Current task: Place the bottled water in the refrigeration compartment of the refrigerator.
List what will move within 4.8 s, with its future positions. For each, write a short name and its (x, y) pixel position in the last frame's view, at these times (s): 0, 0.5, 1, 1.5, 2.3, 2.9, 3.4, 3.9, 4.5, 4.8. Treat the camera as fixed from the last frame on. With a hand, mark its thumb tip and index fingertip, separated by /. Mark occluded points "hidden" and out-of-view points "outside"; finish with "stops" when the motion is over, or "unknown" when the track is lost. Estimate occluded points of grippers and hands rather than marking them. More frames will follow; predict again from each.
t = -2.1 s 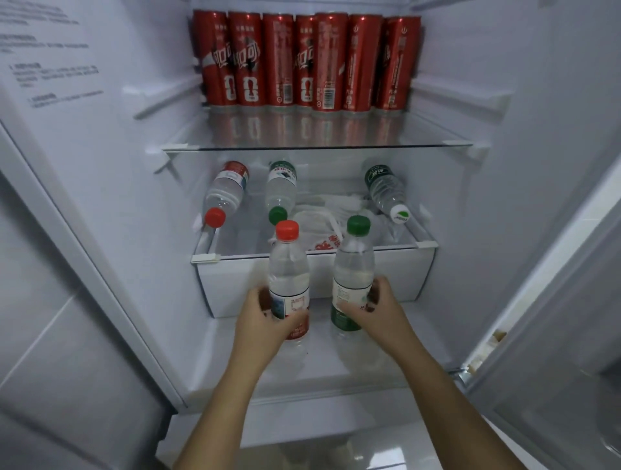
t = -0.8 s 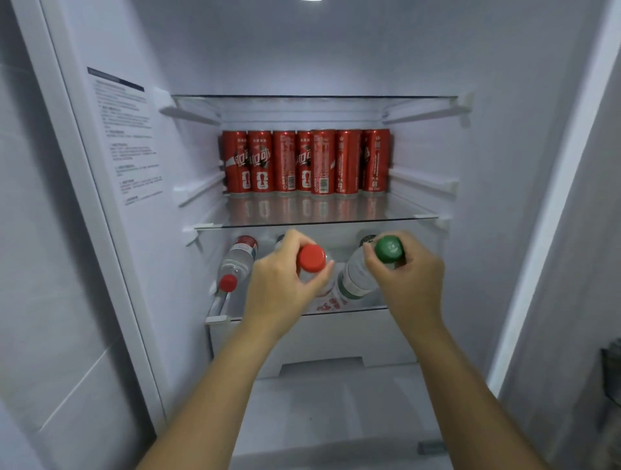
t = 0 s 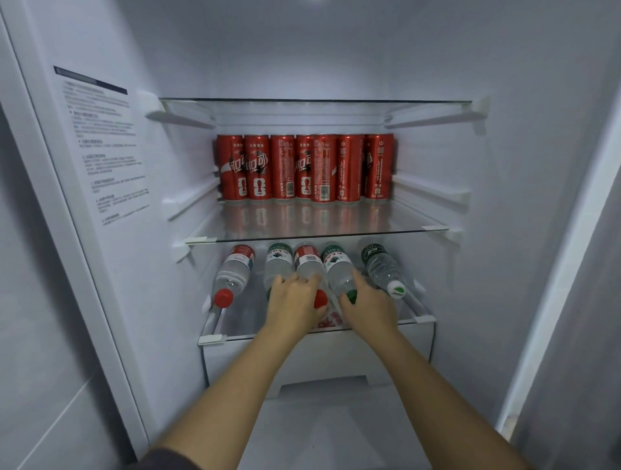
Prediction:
red-capped water bottle: (311, 271) (298, 266) (296, 267) (296, 268) (296, 268) hidden hidden hidden hidden hidden
green-capped water bottle: (341, 271) (325, 264) (324, 265) (321, 265) (324, 267) hidden hidden hidden hidden hidden
green-capped water bottle: (278, 266) (269, 258) (268, 259) (262, 257) (268, 271) hidden hidden hidden hidden hidden
left hand: (326, 298)/(319, 273) (310, 293)/(297, 269) (304, 279)/(297, 265) (294, 268)/(291, 268) (367, 359)/(363, 340) outside unknown
right hand: (341, 290)/(355, 262) (323, 282)/(337, 257) (319, 291)/(333, 257) (321, 295)/(333, 257) (388, 378)/(400, 345) outside unknown

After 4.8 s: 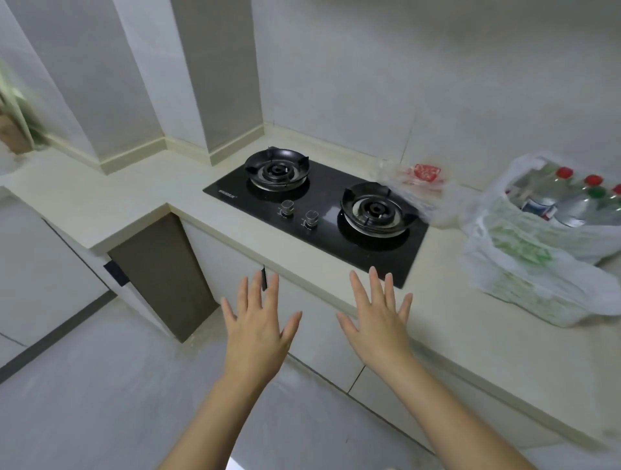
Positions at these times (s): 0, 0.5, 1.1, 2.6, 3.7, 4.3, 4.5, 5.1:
green-capped water bottle: hidden (583, 207) (583, 207) (569, 218) (415, 240) (396, 258) (396, 258) (377, 259)
green-capped water bottle: hidden (619, 212) (619, 212) (595, 228) (464, 224) (445, 247) (445, 248) (435, 252)
left hand: (297, 307)/(271, 269) (447, 254)/(418, 220) (556, 198)/(543, 166) (595, 198)/(586, 191) (418, 206)/(409, 207) (400, 230)/(390, 231) (401, 231)/(391, 233) (406, 267)/(375, 241)
right hand: (340, 306)/(356, 268) (479, 249)/(497, 217) (579, 209)/(604, 185) (614, 200)/outside (457, 194)/(462, 198) (441, 222)/(447, 225) (440, 225)/(450, 227) (423, 267)/(435, 244)

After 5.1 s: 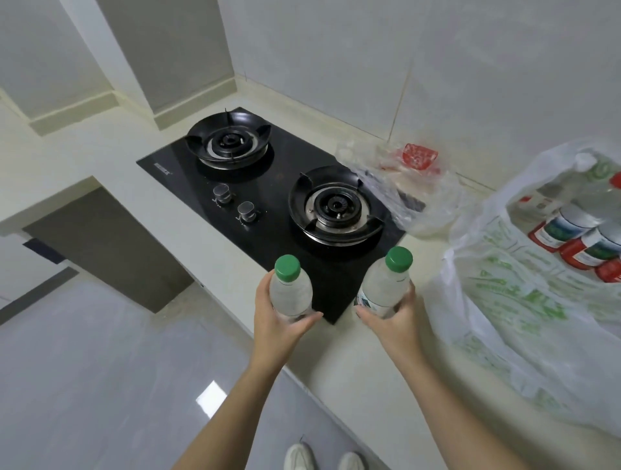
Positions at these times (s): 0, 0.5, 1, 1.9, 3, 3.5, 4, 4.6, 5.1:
green-capped water bottle: (290, 291) (289, 296) (293, 286) (120, 234) outside hidden hidden hidden hidden
green-capped water bottle: (384, 286) (385, 286) (388, 292) (321, 205) outside hidden hidden hidden hidden
left hand: (322, 312)/(283, 270) (313, 319)/(291, 300) (317, 323)/(295, 302) (210, 290)/(157, 257) outside unknown
right hand: (355, 309)/(387, 273) (354, 310)/(371, 301) (350, 326)/(368, 309) (276, 277)/(304, 234) outside/(0, 293) outside unknown

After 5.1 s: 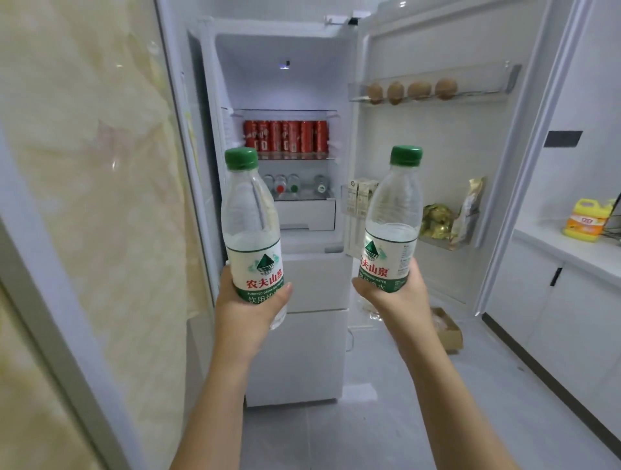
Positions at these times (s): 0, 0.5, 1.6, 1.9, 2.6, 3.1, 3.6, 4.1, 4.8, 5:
green-capped water bottle: (253, 237) (273, 230) (275, 211) (261, 191) (252, 185) (268, 179) (268, 193) (273, 210) (273, 208) (272, 201)
green-capped water bottle: (391, 231) (395, 218) (361, 201) (331, 183) (308, 182) (309, 176) (303, 192) (301, 206) stops
left hand: (293, 288)/(258, 263) (309, 283)/(276, 259) (303, 249)/(277, 236) (284, 224)/(264, 213) (269, 213)/(255, 202) (282, 203)/(269, 195) (280, 210)/(269, 206) (283, 228)/(273, 221) (280, 222)/(267, 216) (275, 193)/(263, 187)
right hand: (354, 285)/(373, 257) (361, 275)/(379, 247) (343, 245)/(354, 225) (315, 219)/(327, 205) (294, 209)/(304, 200) (297, 198)/(306, 188) (293, 212)/(302, 203) (292, 226)/(300, 215) (294, 220)/(306, 209) (299, 194)/(309, 187)

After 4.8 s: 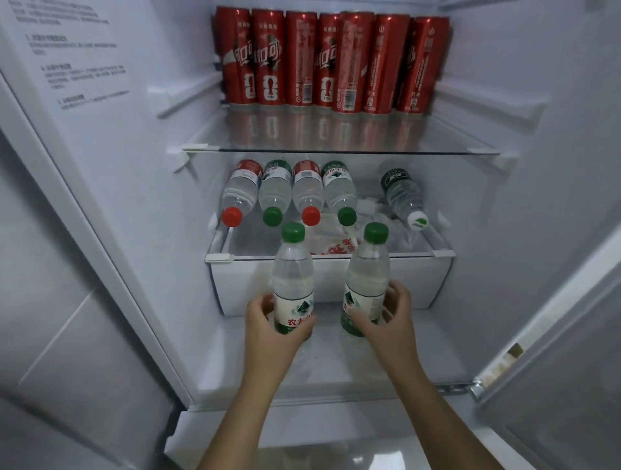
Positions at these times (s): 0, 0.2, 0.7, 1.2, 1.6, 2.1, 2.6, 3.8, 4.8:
green-capped water bottle: (293, 281) (294, 288) (295, 294) (295, 294) (295, 294) (294, 293) (294, 294) (332, 287) (395, 204)
green-capped water bottle: (366, 281) (366, 283) (370, 292) (416, 210) (390, 211) (372, 193) (371, 188) (373, 193) (373, 193)
left hand: (313, 320)/(277, 294) (304, 263)/(266, 237) (310, 228)/(305, 233) (308, 227)/(304, 232) (309, 228)/(304, 234) (309, 227)/(305, 235) (315, 238)/(308, 238) (333, 330)/(324, 304) (359, 210)/(346, 158)
right hand: (349, 313)/(380, 280) (372, 257)/(399, 232) (364, 235)/(379, 248) (438, 156)/(449, 173) (398, 206)/(406, 203) (372, 211)/(386, 186) (373, 206)/(392, 181) (347, 245)/(361, 253) (432, 220)/(424, 227)

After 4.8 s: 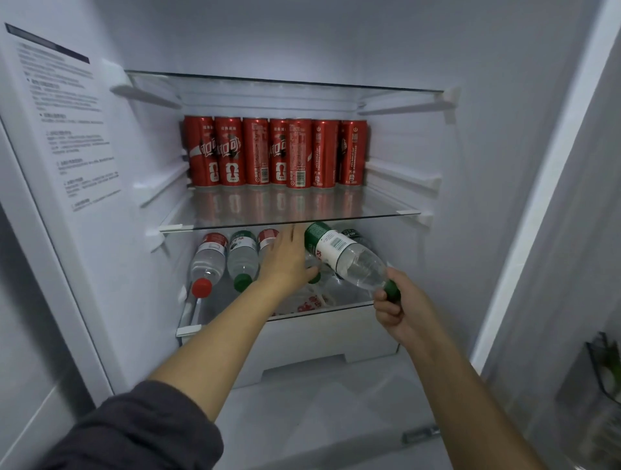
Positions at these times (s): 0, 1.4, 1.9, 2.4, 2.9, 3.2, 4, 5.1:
green-capped water bottle: (349, 259) (342, 227) stops
green-capped water bottle: (330, 251) (330, 251) (330, 251) (330, 251) (330, 251) (330, 251) (328, 246) (343, 257)
white-capped water bottle with dark green label: (353, 237) (364, 257) stops
left hand: (319, 267)/(303, 224) (345, 273)/(325, 240) (345, 273)/(325, 240) (343, 274)/(324, 239) (334, 272)/(312, 254) (316, 272)/(298, 254) (261, 271)/(241, 252) outside/(394, 407)
right hand: (381, 269)/(375, 275) (378, 245)/(370, 255) (379, 253)/(371, 264) (358, 246)/(373, 262) (358, 246)/(372, 264) (345, 254)/(354, 267) (309, 271)/(333, 277) outside/(473, 434)

